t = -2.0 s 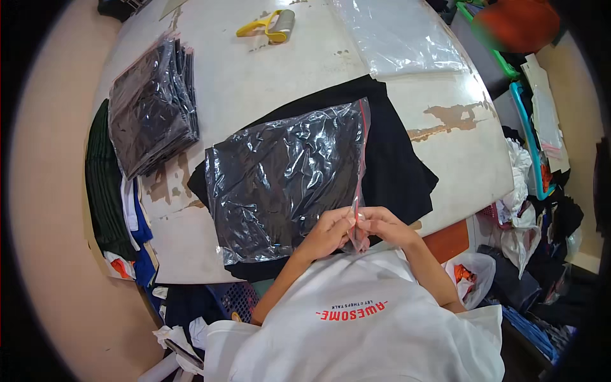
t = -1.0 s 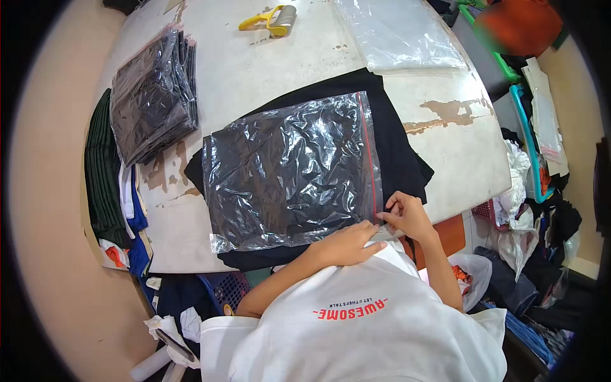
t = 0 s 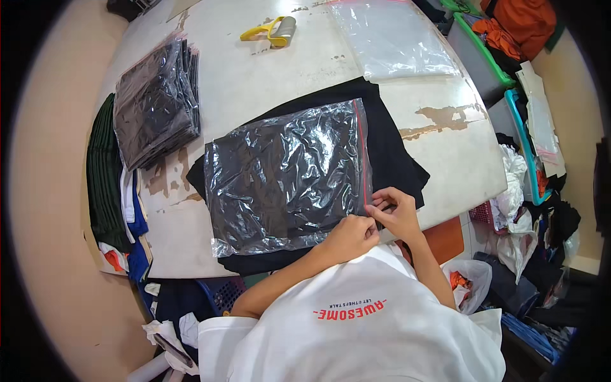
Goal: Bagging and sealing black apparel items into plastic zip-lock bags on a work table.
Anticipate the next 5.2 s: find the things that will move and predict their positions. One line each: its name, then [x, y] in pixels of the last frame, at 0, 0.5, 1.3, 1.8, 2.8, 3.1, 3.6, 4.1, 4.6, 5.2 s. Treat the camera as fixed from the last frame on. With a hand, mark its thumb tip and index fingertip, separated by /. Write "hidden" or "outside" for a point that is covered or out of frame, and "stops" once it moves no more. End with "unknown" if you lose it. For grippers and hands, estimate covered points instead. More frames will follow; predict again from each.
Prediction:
clear zip-lock bag with red seal: [288, 180] [290, 178] [290, 176] [297, 181] [281, 189] [218, 196] [143, 235] [158, 235] [275, 203] [349, 235]
black shorts: [286, 180] [287, 180] [287, 179] [291, 185] [282, 186] [300, 177] [307, 174] stops
left hand: [374, 235]/[370, 232] [377, 237]/[374, 235] [378, 239]/[379, 235] [300, 189]/[294, 182] [202, 194]/[209, 188] [141, 209]/[147, 197] [80, 258]/[79, 241] [108, 252]/[109, 242] [152, 176]/[139, 127] [190, 91]/[208, 71]
right hand: [369, 208]/[374, 198] [371, 185]/[378, 177] [359, 107]/[367, 104] [362, 149]/[378, 141] [355, 176]/[363, 163] [367, 166]/[378, 152] [238, 209]/[243, 190] [243, 213]/[242, 197] [403, 231]/[401, 188] [536, 119]/[531, 59]

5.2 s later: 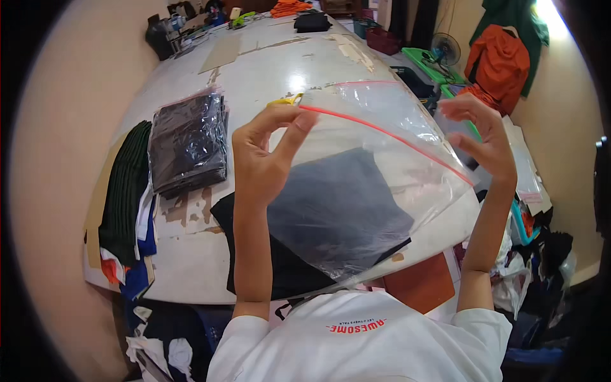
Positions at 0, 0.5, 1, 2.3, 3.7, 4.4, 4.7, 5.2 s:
clear zip-lock bag with red seal: [363, 189] [351, 203] [308, 212] [256, 223] [233, 288] [259, 238] [318, 210] [381, 151]
left hand: [309, 120]/[312, 116] [327, 150]/[320, 133] [263, 151]/[260, 148] [178, 173]/[178, 172] [114, 266]/[123, 269] [157, 185]/[170, 170] [237, 184]/[246, 180] [331, 129]/[312, 129]
right hand: [448, 135]/[446, 108] [355, 147]/[351, 140] [283, 156]/[287, 145] [299, 189]/[307, 181] [336, 287]/[334, 262] [350, 282]/[349, 282] [398, 213]/[394, 216] [436, 125]/[432, 126]

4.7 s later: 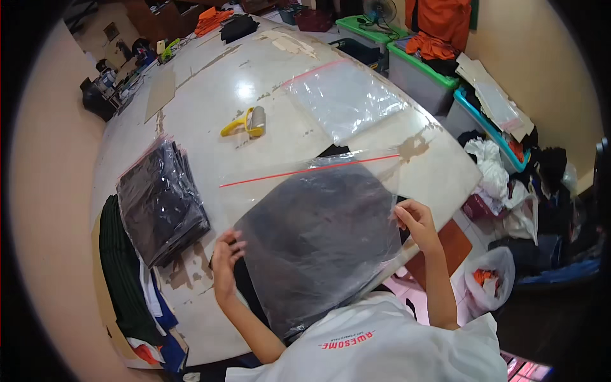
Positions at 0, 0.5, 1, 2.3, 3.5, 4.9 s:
clear zip-lock bag with red seal: [315, 234] [355, 136] [355, 117] [344, 96] stops
black shorts: [313, 239] [313, 239] [313, 239] [313, 239] [281, 261] [311, 244]
left hand: [223, 241]/[230, 230] [295, 137]/[275, 143] [326, 178]/[325, 181] [253, 262]/[248, 262] [274, 305]/[279, 303] [243, 283]/[242, 276]
right hand: [398, 209]/[394, 212] [401, 92]/[397, 95] [411, 144]/[410, 146] [411, 153]/[411, 154] [267, 220]/[263, 210] [371, 170]/[376, 171]

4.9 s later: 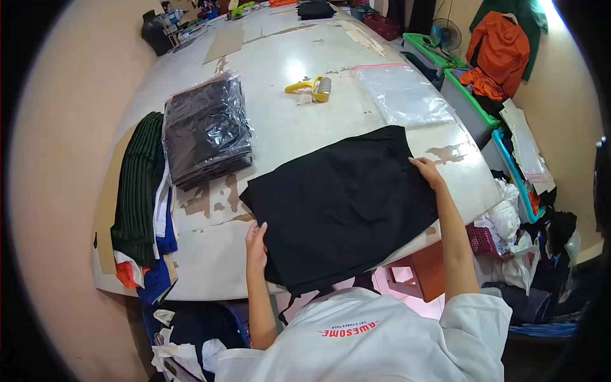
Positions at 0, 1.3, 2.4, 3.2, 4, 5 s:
black shorts: [342, 208] [344, 154] stops
zip-lock bag with folded black garment: [206, 127] [206, 127] [205, 124] [192, 103] [351, 98] [339, 202]
left hand: [268, 222]/[267, 217] [309, 183]/[289, 171] [189, 171]/[200, 176] [140, 112]/[149, 112] [253, 66]/[271, 73] [291, 247]/[287, 250]
right hand: [412, 159]/[415, 163] [370, 154]/[373, 133] [247, 143]/[249, 155] [224, 59]/[225, 66] [468, 45]/[450, 47] [416, 175]/[419, 173]

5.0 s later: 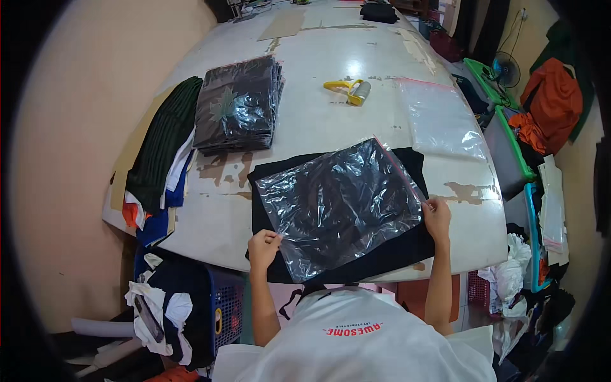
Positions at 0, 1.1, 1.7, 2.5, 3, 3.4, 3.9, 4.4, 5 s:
zip-lock bag with folded black garment: [339, 208] [326, 216] [328, 221] [331, 220] [334, 220] [338, 217] [343, 216] [342, 219] [344, 213]
left hand: [280, 236]/[276, 237] [331, 264]/[328, 237] [288, 218]/[276, 201] [287, 217]/[273, 200] [304, 195]/[304, 192] [398, 224]/[396, 220] [397, 218]/[393, 222] [393, 215]/[393, 220] [386, 244]/[377, 256]
right hand: [424, 205]/[428, 203] [340, 256]/[342, 236] [384, 225]/[394, 206] [407, 220]/[416, 215] [405, 222]/[408, 218] [405, 221]/[399, 220] [395, 225]/[395, 225] [398, 238]/[402, 237] [387, 248]/[384, 254]

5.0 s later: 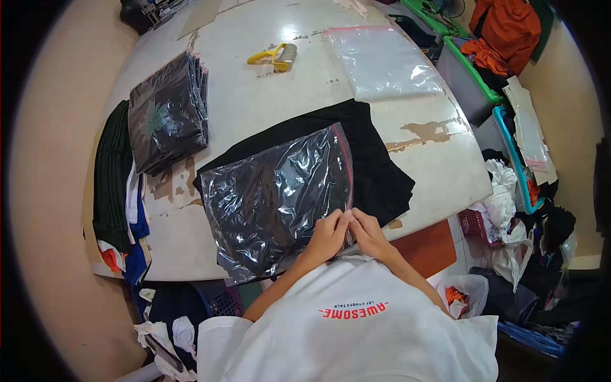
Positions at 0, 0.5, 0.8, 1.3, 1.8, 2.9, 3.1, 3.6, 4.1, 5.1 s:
left hand: [348, 214]/[343, 228] [350, 221]/[347, 230] [353, 222]/[359, 232] [350, 221]/[352, 236] [339, 217]/[342, 232] [343, 217]/[348, 228] [344, 217]/[350, 227] [346, 219]/[353, 229] [348, 225]/[347, 227] [347, 227]/[348, 228]
right hand: [351, 217]/[350, 223] [352, 217]/[353, 231] [355, 224]/[360, 236] [354, 227]/[357, 234] [350, 216]/[347, 233] [350, 216]/[347, 230] [351, 217]/[347, 231] [353, 219]/[352, 234] [353, 227]/[356, 231] [358, 229]/[355, 226]

